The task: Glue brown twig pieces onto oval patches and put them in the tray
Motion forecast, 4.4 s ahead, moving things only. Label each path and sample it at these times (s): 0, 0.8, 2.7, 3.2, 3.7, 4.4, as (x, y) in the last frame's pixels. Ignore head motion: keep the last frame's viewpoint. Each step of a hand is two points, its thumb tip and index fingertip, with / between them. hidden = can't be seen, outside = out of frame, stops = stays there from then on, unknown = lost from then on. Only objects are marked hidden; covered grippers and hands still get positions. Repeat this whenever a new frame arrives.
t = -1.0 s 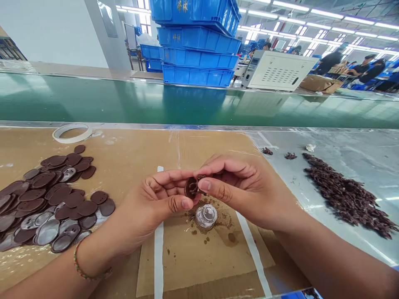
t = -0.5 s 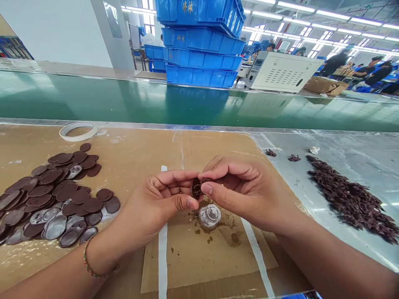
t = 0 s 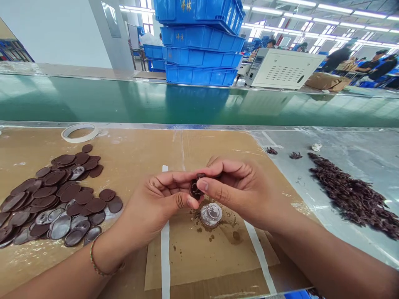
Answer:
brown oval patch: (196, 189) (195, 200) (192, 203) (190, 203) (194, 202) (195, 201)
brown twig piece: (198, 185) (197, 196) (196, 197) (194, 197) (197, 197) (197, 197)
left hand: (207, 202)/(206, 179) (204, 196)/(191, 190) (204, 201)/(189, 190) (200, 194)/(188, 191) (203, 196)/(188, 191) (203, 202)/(191, 191)
right hand: (196, 183)/(204, 182) (201, 190)/(205, 192) unknown

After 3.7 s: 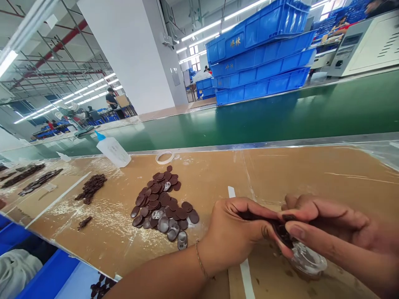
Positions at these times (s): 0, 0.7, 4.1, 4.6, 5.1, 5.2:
brown twig piece: outside outside outside outside outside (364, 148)
left hand: (300, 230)/(273, 221) (296, 238)/(279, 222) unknown
right hand: (284, 226)/(292, 229) (297, 232)/(301, 231) unknown

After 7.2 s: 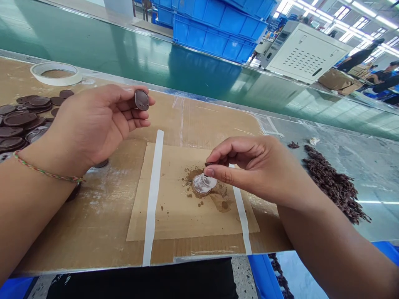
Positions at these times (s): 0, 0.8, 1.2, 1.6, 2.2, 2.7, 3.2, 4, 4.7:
brown oval patch: (142, 100) (140, 95) (141, 92) (142, 91) (154, 97) (167, 111) (179, 123) (185, 131) (200, 141)
brown twig piece: (206, 171) (212, 172) (210, 172) (210, 171) (258, 147) (244, 144) (252, 130) (241, 132) (249, 121)
left hand: (134, 93)/(146, 95) (138, 87)/(143, 84) (151, 105)/(149, 89) (153, 104)/(151, 85) (164, 108)/(160, 90) (177, 121)/(172, 103) (187, 133)/(186, 114) (191, 142)/(188, 121) (210, 154)/(207, 131)
right hand: (203, 172)/(208, 168) (207, 169)/(211, 169) (208, 170)/(211, 171) (208, 171)/(211, 171) (252, 142)/(258, 138) (235, 137)/(237, 138) (246, 122)/(247, 123) (234, 125)/(236, 128) (241, 120)/(245, 118)

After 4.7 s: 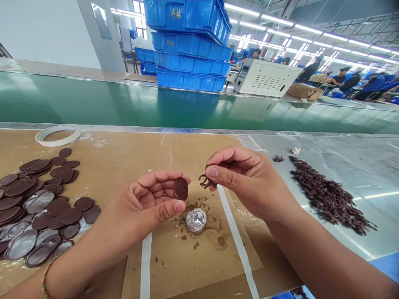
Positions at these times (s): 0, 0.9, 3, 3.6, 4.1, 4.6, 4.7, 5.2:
brown oval patch: (181, 189) (185, 194) hidden (157, 225) (152, 229) hidden (156, 223) (161, 219)
brown twig piece: (206, 180) (189, 192) hidden (161, 216) (157, 219) hidden (160, 216) (165, 212)
left hand: (190, 200)/(186, 177) (196, 214)/(192, 183) unknown
right hand: (204, 175)/(210, 168) (182, 201)/(194, 183) unknown

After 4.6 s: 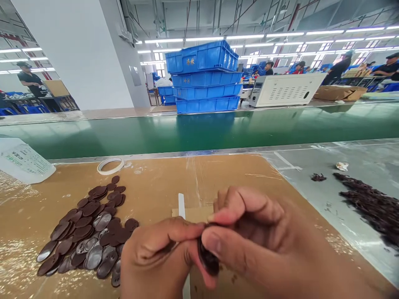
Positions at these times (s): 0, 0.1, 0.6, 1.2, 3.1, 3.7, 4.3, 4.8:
brown oval patch: (209, 256) (207, 248) (208, 245) (210, 246) hidden hidden hidden hidden
brown twig piece: (211, 248) (209, 242) (210, 239) (212, 240) hidden hidden hidden hidden
brown twig piece: (319, 177) (319, 177) (319, 177) (319, 177) (319, 177) (319, 177) (319, 177) (307, 167)
right hand: (202, 244)/(226, 231) (195, 248)/(224, 229) (199, 244)/(223, 225) (202, 244)/(223, 225) unknown

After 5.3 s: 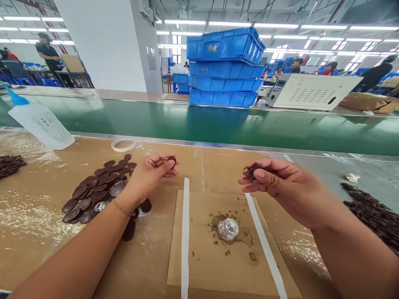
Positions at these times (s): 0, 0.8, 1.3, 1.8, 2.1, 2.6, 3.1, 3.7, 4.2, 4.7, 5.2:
brown oval patch: (171, 161) (165, 157) (163, 154) (167, 156) (169, 157) (170, 156) (213, 191) (218, 197) (215, 196) (212, 199) (212, 203)
brown twig piece: (251, 174) (230, 213) (229, 216) (233, 215) (232, 215) (245, 208) (237, 192) (225, 196) (220, 197) (217, 198) (213, 201)
left hand: (177, 159)/(173, 156) (168, 161)/(169, 155) (167, 160)/(165, 151) (171, 162)/(170, 154) (172, 163)/(171, 153) (175, 164)/(172, 152) (219, 204)/(215, 181) (225, 212)/(223, 186) (226, 212)/(221, 186) (223, 202)/(215, 195) (217, 199)/(211, 196)
right hand: (252, 169)/(246, 167) (228, 212)/(231, 217) (227, 216)/(231, 220) (232, 215)/(236, 221) (233, 216)/(236, 221) (239, 205)/(246, 210) (239, 186)/(236, 188) (226, 193)/(227, 195) (222, 199)/(226, 198) (217, 199)/(230, 204) (214, 198)/(228, 204)

